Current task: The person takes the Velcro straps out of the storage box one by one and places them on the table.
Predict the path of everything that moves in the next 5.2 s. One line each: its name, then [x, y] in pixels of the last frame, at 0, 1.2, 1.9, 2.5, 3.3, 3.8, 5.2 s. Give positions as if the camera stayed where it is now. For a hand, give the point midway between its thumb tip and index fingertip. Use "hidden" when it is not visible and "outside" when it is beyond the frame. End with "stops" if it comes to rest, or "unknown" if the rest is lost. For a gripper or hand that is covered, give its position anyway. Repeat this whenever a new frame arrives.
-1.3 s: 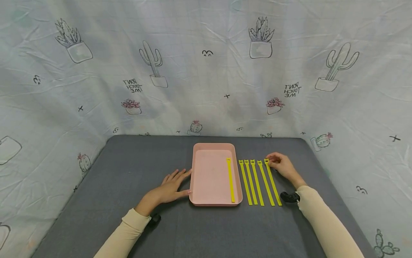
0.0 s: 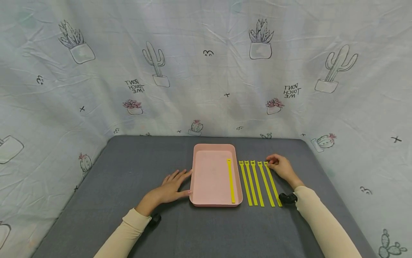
yellow Velcro strap: [231, 181] [231, 181] [231, 181] [231, 181] [229, 179] [229, 180] [220, 178]
right hand: [267, 163] [254, 149] [238, 157] [229, 158] [220, 162] [217, 166] [208, 167]

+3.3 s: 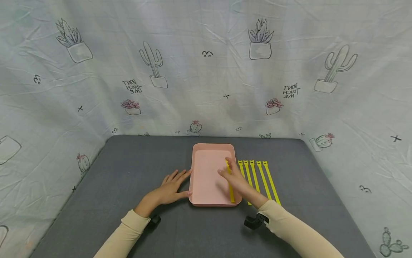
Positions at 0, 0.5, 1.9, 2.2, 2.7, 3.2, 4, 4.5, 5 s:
yellow Velcro strap: [230, 181] [230, 181] [221, 180] [218, 179] [215, 181] [211, 182] stops
right hand: [221, 164] [218, 168] [209, 169] [206, 169] unknown

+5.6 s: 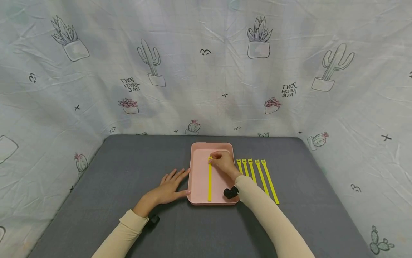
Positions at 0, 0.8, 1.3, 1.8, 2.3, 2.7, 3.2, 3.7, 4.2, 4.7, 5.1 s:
yellow Velcro strap: [210, 179] [210, 180] [210, 180] [209, 179] [209, 179] [207, 177] [208, 175] [212, 168] [226, 161] [259, 159] [274, 160]
right hand: [207, 159] [208, 160] [207, 160] [207, 160] [206, 159] [205, 155] [204, 151] [210, 146] [227, 139] [260, 134] [277, 135]

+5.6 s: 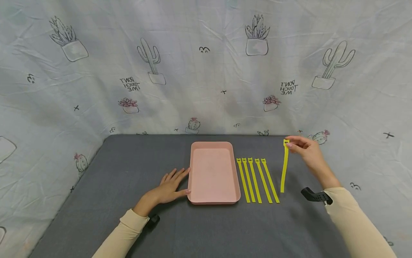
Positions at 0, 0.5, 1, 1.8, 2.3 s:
yellow Velcro strap: [285, 166] [286, 178] [280, 177] [277, 178] hidden
right hand: [286, 142] [284, 153] [277, 152] [269, 156] unknown

